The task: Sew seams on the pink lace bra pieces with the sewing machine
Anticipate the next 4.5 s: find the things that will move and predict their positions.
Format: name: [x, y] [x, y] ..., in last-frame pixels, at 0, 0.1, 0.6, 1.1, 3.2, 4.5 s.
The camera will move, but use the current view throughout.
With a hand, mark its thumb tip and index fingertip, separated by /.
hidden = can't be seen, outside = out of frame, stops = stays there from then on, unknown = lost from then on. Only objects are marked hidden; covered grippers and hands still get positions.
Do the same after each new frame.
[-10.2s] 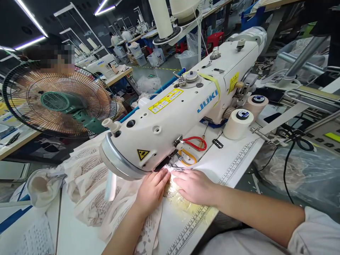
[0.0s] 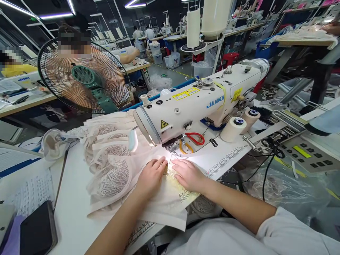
pink lace bra piece: [120, 181] [120, 180] [119, 182] [116, 185] [117, 204] [111, 206]
left hand: [161, 170]/[167, 163] [160, 168]/[166, 161] [157, 168]/[166, 160] [152, 161]/[160, 154] [162, 159]/[163, 156] [168, 162]/[168, 157]
right hand: [175, 175]/[170, 170] [176, 174]/[171, 170] [176, 174]/[172, 172] [172, 186]/[167, 181] [163, 181]/[159, 169] [174, 173]/[169, 172]

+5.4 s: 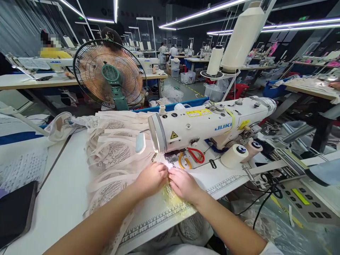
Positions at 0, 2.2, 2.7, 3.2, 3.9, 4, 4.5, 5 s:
pink lace bra piece: [113, 193] [104, 175] stops
pink lace bra piece: hidden [191, 253] [134, 232] [110, 226] [119, 204] [120, 203] [118, 201] [116, 204]
left hand: [166, 176]/[167, 175] outside/[178, 239] [106, 222]/[117, 202] [139, 192]/[147, 188] [166, 177]/[163, 169] [166, 175]/[163, 166] [165, 171]/[164, 164] [160, 182]/[168, 174]

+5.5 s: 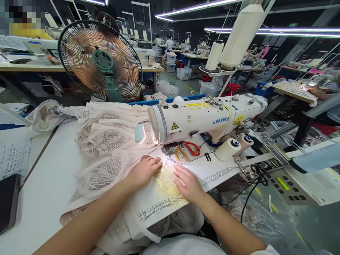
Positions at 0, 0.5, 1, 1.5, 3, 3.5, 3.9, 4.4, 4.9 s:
pink lace bra piece: [109, 197] [108, 204] [114, 207] [114, 194] [134, 201] [133, 204] [129, 205] [126, 208] [126, 208]
left hand: [149, 169]/[162, 165] [150, 165]/[162, 165] [148, 157]/[158, 158] [145, 156]/[153, 154] [128, 153]/[126, 158] unknown
right hand: [176, 180]/[171, 174] [176, 179]/[171, 176] [176, 179]/[171, 176] [105, 252]/[107, 231] [164, 174]/[160, 177] [155, 190]/[154, 185] [149, 187]/[144, 180] [163, 185]/[160, 178] [167, 179]/[163, 174]

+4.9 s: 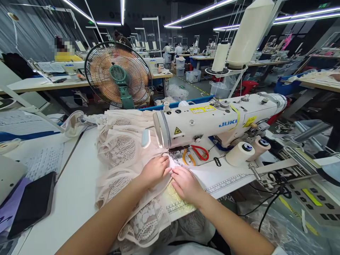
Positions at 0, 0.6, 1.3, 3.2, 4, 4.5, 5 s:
pink lace bra piece: [134, 207] [135, 201] [138, 194] [120, 172] [84, 196] stops
pink lace bra piece: hidden hidden hidden [192, 222] [186, 245] [147, 215] [131, 214]
left hand: [169, 168]/[168, 162] [170, 168]/[169, 161] [167, 163]/[168, 161] [136, 186]/[142, 174] [159, 242]/[167, 203] [127, 202]/[133, 189] [134, 175]/[141, 172]
right hand: [173, 182]/[169, 177] [174, 180]/[170, 176] [173, 179]/[170, 172] [204, 213]/[200, 213] [206, 246]/[198, 244] [190, 199]/[181, 183] [171, 172]/[169, 175]

